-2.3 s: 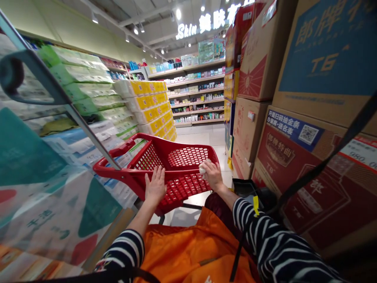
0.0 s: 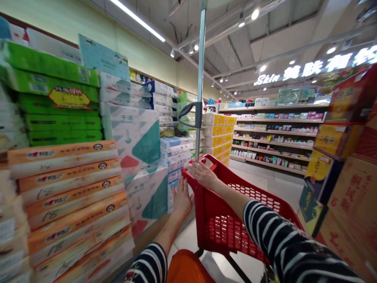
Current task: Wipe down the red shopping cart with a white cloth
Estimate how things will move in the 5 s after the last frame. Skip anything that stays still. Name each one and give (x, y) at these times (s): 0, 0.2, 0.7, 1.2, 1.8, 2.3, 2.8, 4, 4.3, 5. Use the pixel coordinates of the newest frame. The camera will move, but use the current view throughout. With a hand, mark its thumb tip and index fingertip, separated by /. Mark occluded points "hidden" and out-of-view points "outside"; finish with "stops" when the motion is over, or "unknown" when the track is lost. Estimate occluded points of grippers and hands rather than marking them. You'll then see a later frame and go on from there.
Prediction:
white cloth: (190, 166) (190, 156) (192, 173) (195, 208) (200, 204) (219, 223) (236, 225) (279, 239) (277, 229) (247, 216)
left hand: (190, 193)/(186, 179) (189, 193)/(185, 179) (191, 201)/(186, 185) (191, 222)/(187, 203) (197, 225)/(193, 206) (214, 241)/(212, 218) (231, 250)/(230, 226) unknown
right hand: (194, 174)/(187, 171) (195, 165)/(188, 162) (197, 184)/(190, 180) (199, 210)/(192, 208) (206, 212)/(199, 207) (220, 230)/(212, 221) (240, 237)/(231, 226) (281, 255)/(273, 239) (280, 245)/(272, 229) (249, 224)/(242, 214)

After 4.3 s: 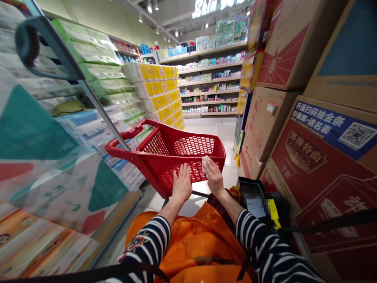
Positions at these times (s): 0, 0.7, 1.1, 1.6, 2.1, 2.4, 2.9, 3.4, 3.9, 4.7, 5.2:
white cloth: (206, 164) (184, 165) (176, 179) (173, 178) (180, 179) (173, 176) (180, 158) (201, 159) (209, 164) (184, 169) (173, 161)
left hand: (188, 183)/(189, 167) (172, 181)/(171, 165) (175, 187)/(174, 173) (174, 175)/(178, 175) (178, 175)/(181, 175) (175, 174)/(176, 172) (174, 181)/(173, 177) (182, 183)/(182, 168) (186, 185)/(188, 170) (170, 184)/(171, 169) (159, 180)/(159, 166)
right hand: (208, 173)/(202, 165) (186, 170)/(180, 165) (181, 181)/(175, 175) (174, 188)/(168, 173) (181, 173)/(178, 172) (175, 177)/(176, 168) (183, 166)/(174, 162) (202, 168)/(195, 162) (209, 172)/(204, 165) (185, 177)/(177, 174) (175, 169)/(165, 166)

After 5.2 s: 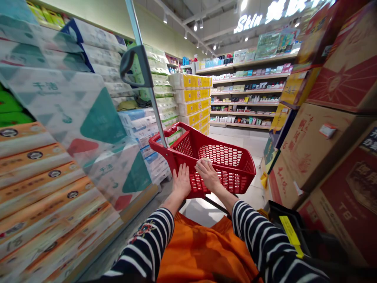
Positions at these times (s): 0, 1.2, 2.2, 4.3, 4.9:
red shopping cart: (203, 160) (203, 160) (205, 167) hidden hidden
white cloth: (201, 164) (168, 154) (201, 161) hidden hidden
left hand: (187, 180)/(188, 166) (163, 178)/(161, 163) (163, 163)/(165, 148) unknown
right hand: (202, 173)/(194, 168) (167, 165)/(161, 161) (206, 165)/(199, 157) unknown

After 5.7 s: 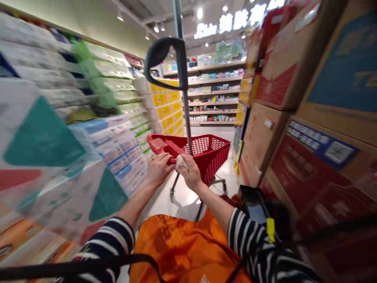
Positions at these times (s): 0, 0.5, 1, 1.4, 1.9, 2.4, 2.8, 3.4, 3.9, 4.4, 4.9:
red shopping cart: (193, 156) (192, 158) (192, 162) (195, 161) (192, 163) (194, 163) (194, 165) (195, 165) (192, 164) stops
white cloth: (181, 164) (198, 156) (201, 155) (203, 155) (204, 156) (187, 159) (190, 153) (209, 149) (209, 150) (206, 148) (182, 153)
left hand: (173, 163)/(172, 157) (183, 163)/(177, 148) (183, 167)/(179, 151) (186, 168)/(184, 152) (173, 167)/(169, 151) (173, 169)/(171, 154) (188, 155)/(187, 152) (181, 154)/(177, 146) (175, 160)/(170, 154) (171, 162)/(167, 156) (170, 163)/(166, 154)
right hand: (181, 165)/(180, 155) (197, 157)/(199, 146) (196, 154)/(198, 147) (202, 151)/(203, 146) (206, 152)/(206, 146) (189, 152)/(185, 147) (194, 146)/(194, 140) (210, 147)/(207, 138) (207, 151)/(205, 145) (205, 155)/(203, 147) (186, 160)/(182, 151)

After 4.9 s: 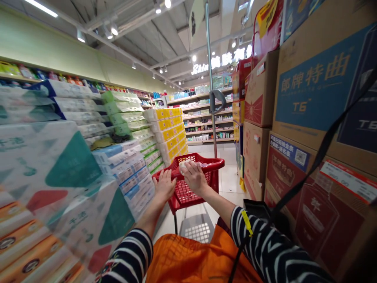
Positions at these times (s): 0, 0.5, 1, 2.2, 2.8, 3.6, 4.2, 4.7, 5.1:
white cloth: (184, 167) (177, 167) (191, 165) (159, 174) (168, 174) (201, 165) (196, 166) (177, 169) (184, 165)
left hand: (175, 177)/(171, 170) (169, 182)/(170, 171) (194, 167)/(190, 161) (162, 173)/(162, 172) (168, 175)/(166, 170) (201, 169)/(200, 163) (196, 169)/(197, 163) (179, 170)/(179, 166) (185, 165)/(185, 161)
right hand: (188, 173)/(184, 166) (178, 173)/(176, 166) (197, 172)/(196, 160) (204, 178)/(200, 166) (203, 179)/(200, 166) (216, 174)/(216, 161) (211, 176)/(207, 163) (212, 175)/(209, 161) (210, 173)/(209, 162)

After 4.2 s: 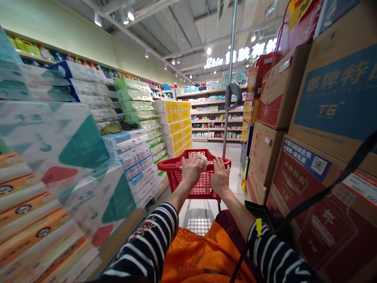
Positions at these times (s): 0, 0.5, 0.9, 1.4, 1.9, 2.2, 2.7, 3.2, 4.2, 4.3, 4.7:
red shopping cart: (196, 173) (196, 172) (197, 171) (199, 173) (195, 173) (194, 174) (194, 176) (191, 175) (187, 178) stops
white cloth: (201, 161) (182, 162) (189, 159) (191, 161) (190, 164) (180, 166) (189, 168) (202, 173) (187, 172) stops
left hand: (202, 165)/(202, 159) (184, 164)/(185, 159) (190, 160)/(191, 155) (187, 165)/(187, 162) (188, 164)/(187, 166) (177, 167)/(178, 168) (188, 171)/(192, 170) (204, 173)/(205, 170) (186, 175)/(189, 173) (184, 175)/(185, 174) (184, 176)/(186, 172)
right hand: (215, 173)/(213, 160) (217, 173)/(215, 159) (215, 170)/(215, 159) (222, 163)/(226, 156) (198, 169)/(196, 162) (201, 168)/(199, 161) (211, 169)/(206, 163) (207, 169)/(207, 161) (209, 173)/(207, 166) stops

